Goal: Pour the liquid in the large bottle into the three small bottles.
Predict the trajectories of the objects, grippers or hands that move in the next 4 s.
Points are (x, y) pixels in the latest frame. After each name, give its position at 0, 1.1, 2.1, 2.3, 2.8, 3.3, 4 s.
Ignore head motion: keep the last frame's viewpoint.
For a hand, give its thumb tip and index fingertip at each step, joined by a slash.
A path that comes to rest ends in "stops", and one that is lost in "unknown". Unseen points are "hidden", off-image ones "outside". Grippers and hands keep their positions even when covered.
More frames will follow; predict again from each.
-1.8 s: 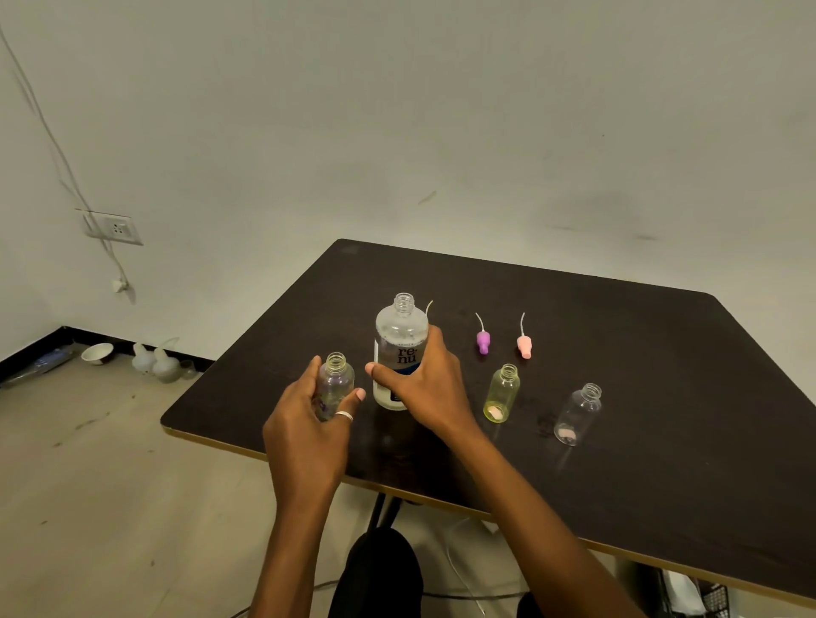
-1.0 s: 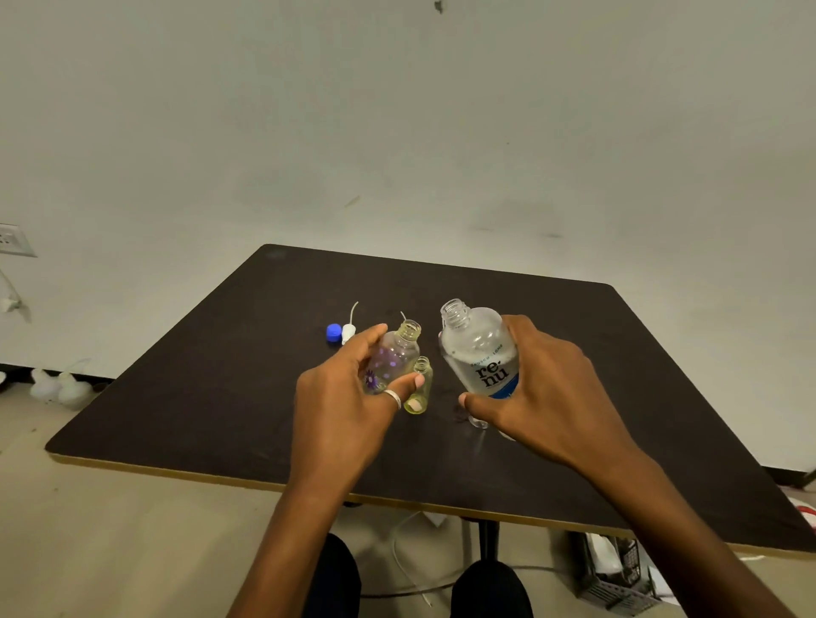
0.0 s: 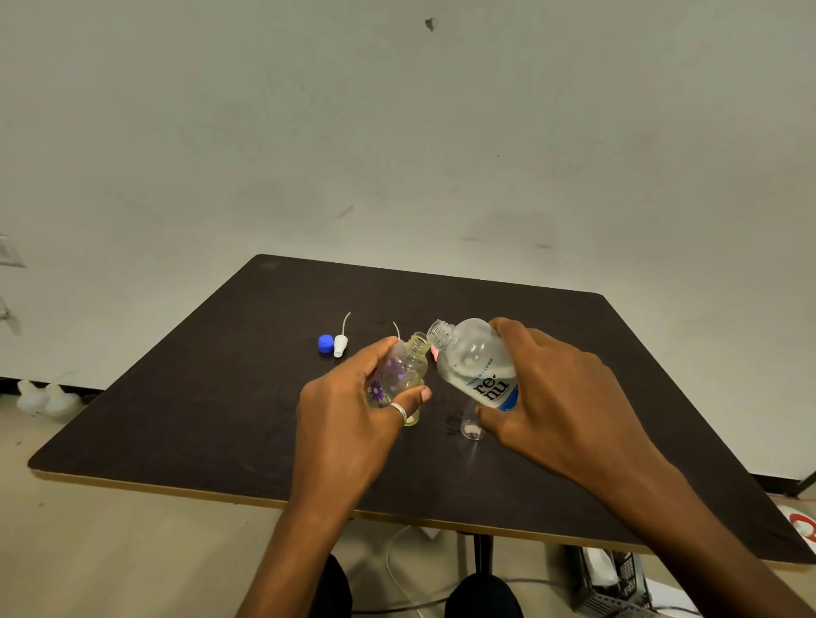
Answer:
large clear renu bottle: (486, 370) (484, 363) (484, 360) (486, 359) stops
right hand: (470, 409)/(488, 328) (480, 408)/(487, 323) (477, 404)/(482, 316) (477, 403)/(482, 313) (485, 406)/(489, 319) (486, 399)/(484, 312) (493, 400)/(488, 314)

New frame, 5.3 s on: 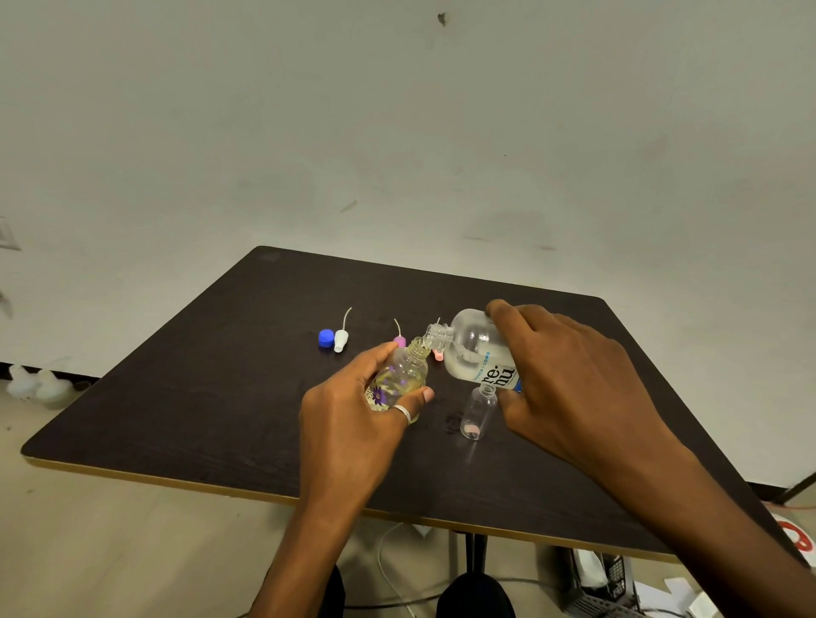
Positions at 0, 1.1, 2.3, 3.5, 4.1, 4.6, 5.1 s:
large clear renu bottle: (492, 352) (493, 350) (491, 349) (488, 352) (488, 368) (527, 371) (551, 365)
small bottle with purple print: (398, 375) (398, 374) (397, 374) (400, 373) (376, 369) (328, 379) (338, 387)
left hand: (428, 391)/(392, 335) (431, 391)/(396, 337) (428, 393)/(392, 337) (434, 390)/(394, 337) (409, 383)/(379, 342) (352, 387)/(328, 357) (357, 398)/(329, 367)
right hand: (494, 395)/(490, 308) (497, 393)/(493, 309) (493, 390)/(489, 307) (482, 393)/(484, 306) (455, 405)/(485, 339) (487, 393)/(520, 340) (512, 389)/(543, 334)

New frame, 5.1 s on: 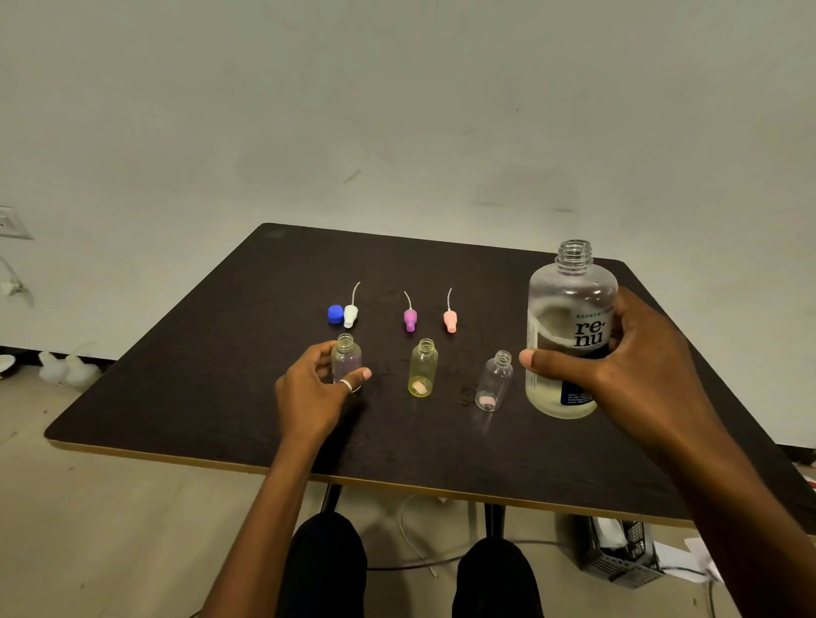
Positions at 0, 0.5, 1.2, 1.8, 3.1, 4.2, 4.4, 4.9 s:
large clear renu bottle: (571, 333) (568, 336) (562, 340) (559, 332) (552, 337) stops
small yellow-tinted bottle: (422, 368) (422, 368) (422, 361) (446, 343) (451, 356) (449, 361) stops
left hand: (369, 373)/(339, 343) (404, 386)/(374, 350) (439, 372)/(418, 347) (473, 367)/(447, 311) (476, 377)/(445, 319) (477, 380)/(448, 325) stops
right hand: (529, 359)/(561, 299) (528, 361)/(559, 302) (524, 365)/(553, 302) (534, 379)/(565, 294) (556, 389)/(567, 292) stops

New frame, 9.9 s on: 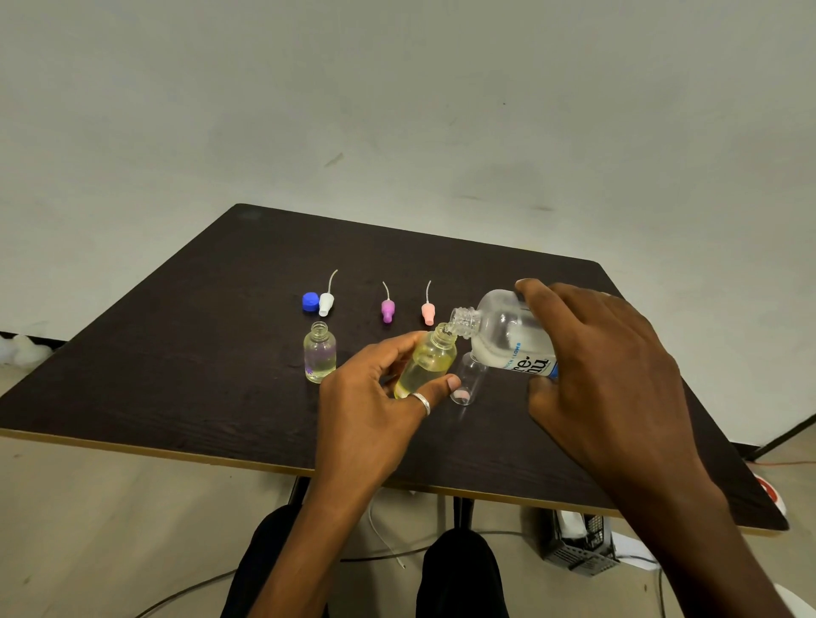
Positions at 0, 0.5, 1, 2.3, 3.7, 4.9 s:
large clear renu bottle: (522, 335) (522, 335) (522, 335) (523, 335) (535, 337) (587, 322)
small yellow-tinted bottle: (427, 362) (428, 361) (428, 361) (430, 362) (426, 350) (421, 345)
left hand: (456, 381)/(434, 330) (455, 381)/(433, 330) (456, 381)/(433, 329) (458, 382)/(434, 329) (452, 366)/(430, 327) (420, 376)/(374, 339)
right hand: (534, 381)/(532, 290) (535, 382)/(534, 289) (535, 380)/(533, 289) (534, 381)/(531, 290) (495, 376)/(531, 299) (540, 350)/(581, 281)

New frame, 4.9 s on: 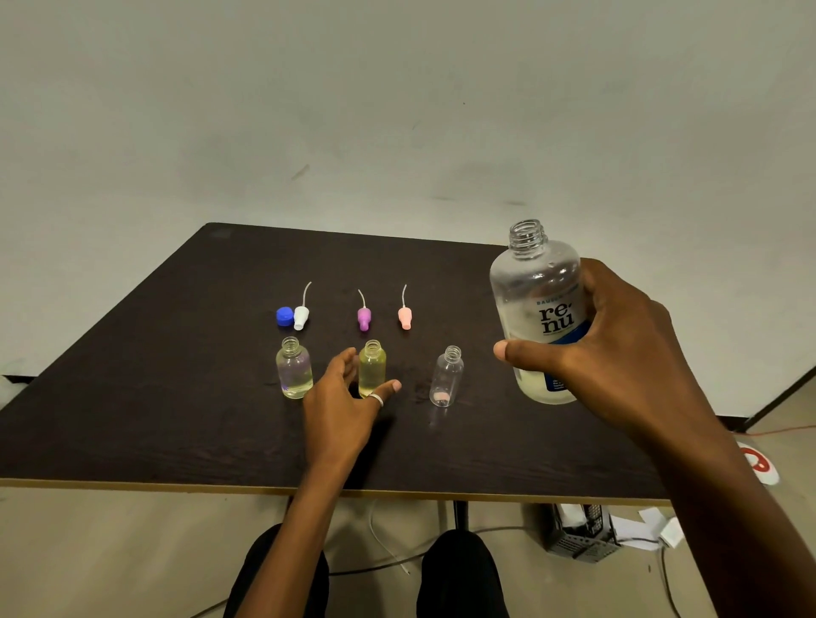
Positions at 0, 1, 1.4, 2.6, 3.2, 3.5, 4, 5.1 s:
large clear renu bottle: (543, 316) (564, 310) (534, 317) (523, 321) stops
small clear bottle: (446, 377) (447, 362) (423, 337) (427, 348) (427, 352) stops
left hand: (396, 382)/(349, 349) (466, 372)/(440, 343) (452, 355)/(419, 305) (459, 369)/(427, 311) (459, 372)/(427, 312) (458, 373)/(427, 315) stops
right hand: (499, 348)/(536, 276) (521, 341)/(557, 267) (513, 365)/(533, 283) (534, 364)/(528, 278) (537, 366)/(527, 281) stops

